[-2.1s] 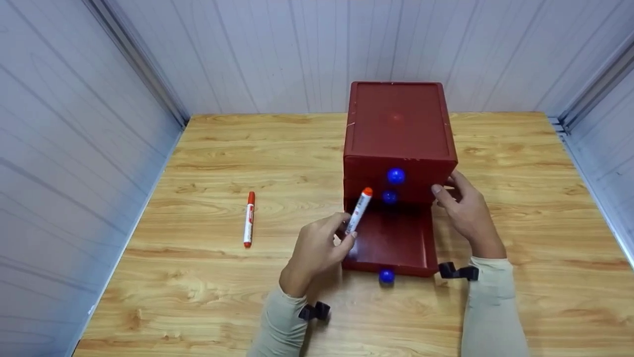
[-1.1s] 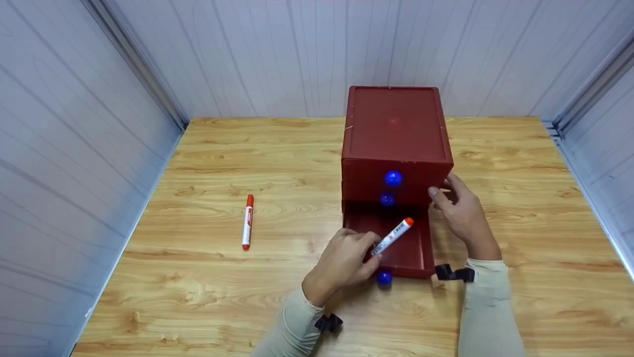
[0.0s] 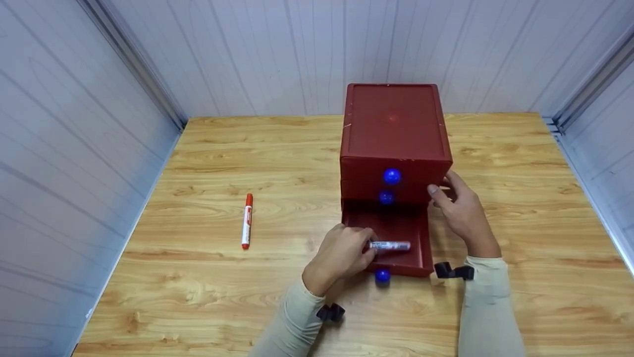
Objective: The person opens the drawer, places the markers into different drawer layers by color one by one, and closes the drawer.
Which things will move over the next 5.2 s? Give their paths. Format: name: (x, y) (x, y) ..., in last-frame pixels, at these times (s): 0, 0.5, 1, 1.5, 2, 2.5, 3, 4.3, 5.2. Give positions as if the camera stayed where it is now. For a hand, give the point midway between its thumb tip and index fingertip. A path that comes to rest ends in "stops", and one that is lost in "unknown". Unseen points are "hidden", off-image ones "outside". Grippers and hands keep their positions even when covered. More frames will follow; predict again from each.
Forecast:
left hand: (370, 244) (370, 244) (371, 244) (372, 242) (374, 237) (359, 228) (337, 224) (288, 209) (263, 211)

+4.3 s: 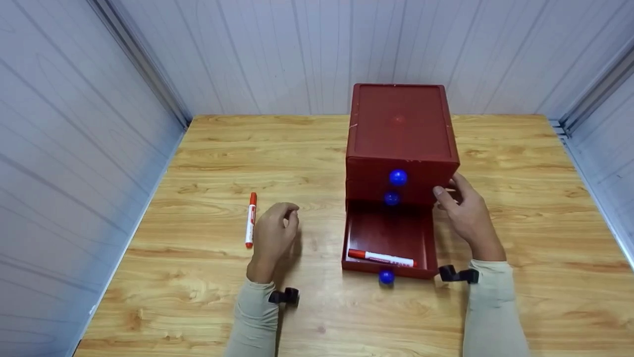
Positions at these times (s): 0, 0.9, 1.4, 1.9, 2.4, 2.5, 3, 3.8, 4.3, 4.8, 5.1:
white marker with red cap: (251, 220) (251, 220) (251, 220) (251, 220) (250, 211) (251, 213) (256, 217) (261, 212) (266, 210) (269, 210) (275, 209)
left hand: (293, 209) (268, 210) (270, 215) (259, 215) (257, 217) (257, 218) (258, 217) (263, 217) (267, 215) (272, 214) (277, 214)

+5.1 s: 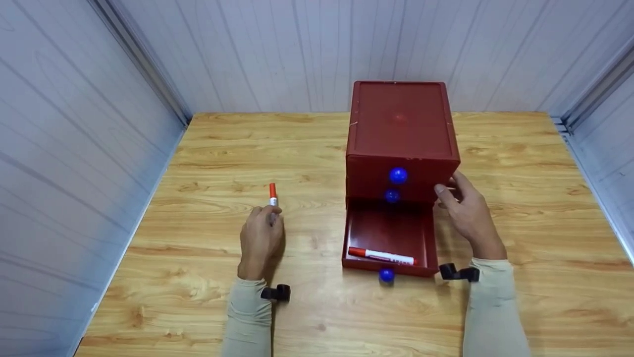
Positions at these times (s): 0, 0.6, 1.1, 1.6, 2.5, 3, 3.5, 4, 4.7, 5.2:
white marker with red cap: (273, 207) (282, 205) (284, 204) (293, 205) (311, 208) (316, 209) (326, 207) (333, 209) (363, 213) (372, 219)
left hand: (277, 212) (285, 213) (286, 212) (294, 213) (311, 216) (317, 218) (329, 216) (337, 217) (363, 226) (370, 233)

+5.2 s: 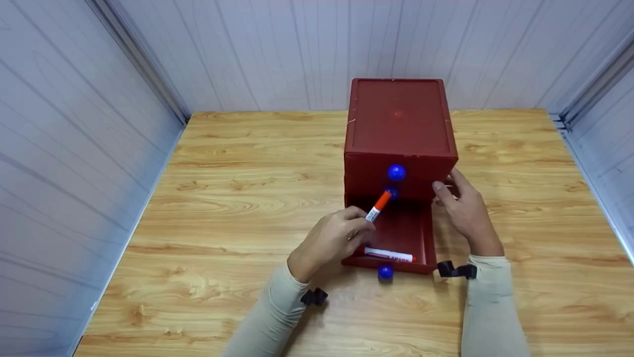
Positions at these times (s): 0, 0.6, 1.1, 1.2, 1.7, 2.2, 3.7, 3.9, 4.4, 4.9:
white marker with red cap: (371, 216) (373, 219) (377, 222) (378, 223) (383, 226) (388, 227) (390, 244) (392, 245) stops
left hand: (369, 230) (371, 234) (373, 236) (373, 237) (375, 243) (379, 246) (390, 246) (392, 248) (395, 251) (397, 261)

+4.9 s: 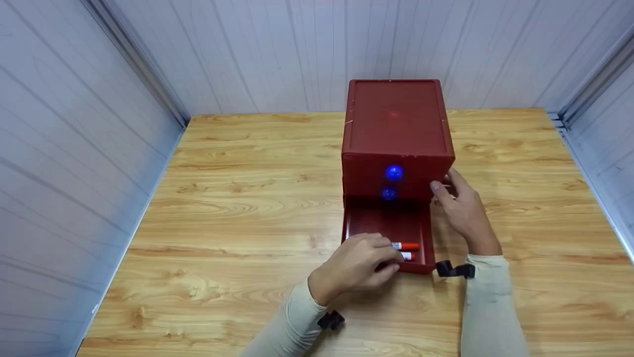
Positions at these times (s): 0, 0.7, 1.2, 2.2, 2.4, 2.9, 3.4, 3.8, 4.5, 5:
white marker with red cap: (404, 256) (404, 256) (404, 256) (382, 248) (381, 247) (381, 244) (381, 240) (381, 238) (380, 230) (381, 226)
white marker with red cap: (395, 246) (395, 246) (395, 246) (385, 239) (386, 237) (386, 235) (386, 232) (385, 230) (384, 222) (384, 218)
dark red drawer with blue knob: (388, 237) (388, 237) (388, 239) (387, 233) (388, 231) (388, 231) (388, 229) (387, 228) (388, 225) (387, 222)
left hand: (396, 261) (390, 265) (382, 274) (382, 268) (383, 266) (385, 264) (385, 260) (386, 257) (386, 248) (385, 243)

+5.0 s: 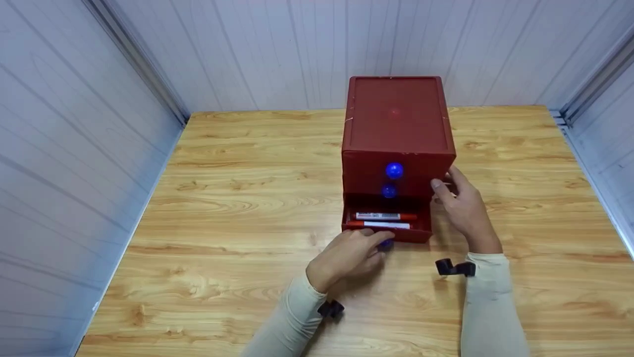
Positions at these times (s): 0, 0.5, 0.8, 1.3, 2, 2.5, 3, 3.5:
white marker with red cap: (380, 224) (380, 217) (380, 213) (380, 209) hidden hidden hidden hidden
white marker with red cap: (384, 216) (385, 210) (385, 206) (384, 201) hidden hidden hidden hidden
dark red drawer with blue knob: (387, 220) (387, 217) (387, 215) (387, 213) (386, 211) (387, 209) stops
left hand: (385, 241) (388, 234) (388, 231) (387, 228) (387, 224) (387, 223) stops

